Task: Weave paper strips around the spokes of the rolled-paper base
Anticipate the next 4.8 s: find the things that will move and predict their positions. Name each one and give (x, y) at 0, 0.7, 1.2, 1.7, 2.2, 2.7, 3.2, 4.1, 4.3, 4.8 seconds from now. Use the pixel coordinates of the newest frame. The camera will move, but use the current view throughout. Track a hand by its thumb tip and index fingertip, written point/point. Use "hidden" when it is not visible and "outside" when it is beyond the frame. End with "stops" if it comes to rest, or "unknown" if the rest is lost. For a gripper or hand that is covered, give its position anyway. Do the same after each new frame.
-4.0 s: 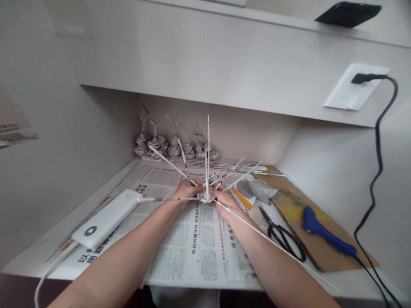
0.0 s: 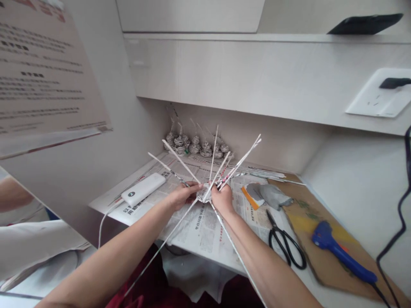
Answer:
woven rolled-paper base with spokes: (204, 194) (212, 191) (209, 193) (206, 199) (205, 199) (205, 197) (208, 196) stops
left hand: (204, 184)/(204, 187) (208, 192)/(207, 185) (202, 187)/(203, 185) (207, 190)/(207, 187) (208, 184)/(205, 185) (207, 182)/(202, 186) (212, 190)/(215, 186) (213, 185)/(212, 185) stops
right hand: (210, 181)/(209, 184) (212, 180)/(216, 186) (209, 182)/(212, 187) (208, 187)/(208, 189) (208, 187)/(207, 189) (209, 186)/(208, 189) (212, 185)/(211, 184) (214, 179)/(216, 182) (219, 177)/(221, 179) (214, 181)/(215, 183)

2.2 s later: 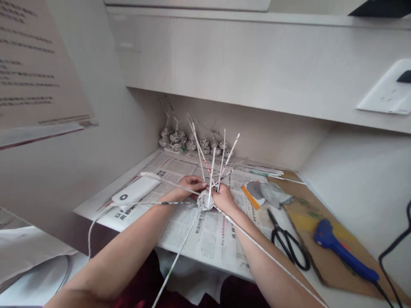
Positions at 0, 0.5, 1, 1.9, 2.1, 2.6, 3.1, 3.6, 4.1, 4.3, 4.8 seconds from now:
woven rolled-paper base with spokes: (205, 200) (204, 198) (208, 197) (207, 195) (206, 194) (206, 194) (207, 194) (204, 189) (206, 193) (207, 194) (208, 198)
left hand: (208, 185)/(204, 186) (206, 183)/(201, 186) (212, 191)/(214, 186) (213, 186)/(212, 185) (212, 184)/(210, 184) (212, 183)/(210, 183) (212, 184)/(210, 183) (210, 179)/(206, 178) (212, 182)/(211, 181) (214, 186)/(212, 184) (215, 191)/(214, 189)
right hand: (207, 187)/(206, 190) (208, 187)/(207, 190) (212, 185)/(210, 184) (214, 180)/(216, 182) (219, 177)/(222, 179) (213, 181)/(215, 183) (214, 182)/(216, 183) (211, 181)/(212, 182) (212, 182)/(214, 182) (215, 180)/(216, 179) (235, 172)/(240, 164)

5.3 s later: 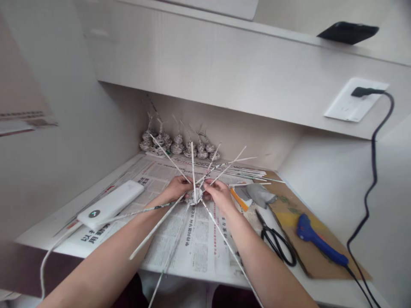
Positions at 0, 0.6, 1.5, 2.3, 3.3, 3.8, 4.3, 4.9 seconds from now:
woven rolled-paper base with spokes: (195, 196) (194, 199) (195, 201) (187, 182) (197, 195) (201, 197) stops
left hand: (200, 186)/(197, 184) (201, 190)/(197, 186) (202, 191)/(199, 188) (190, 172)/(186, 175) (201, 183)/(194, 181) (204, 184)/(198, 182) (204, 186)/(199, 183) (202, 187)/(199, 185)
right hand: (204, 184)/(205, 182) (201, 190)/(200, 187) (199, 190)/(202, 190) (197, 189)/(198, 183) (199, 185)/(199, 187) (202, 185)/(207, 192) stops

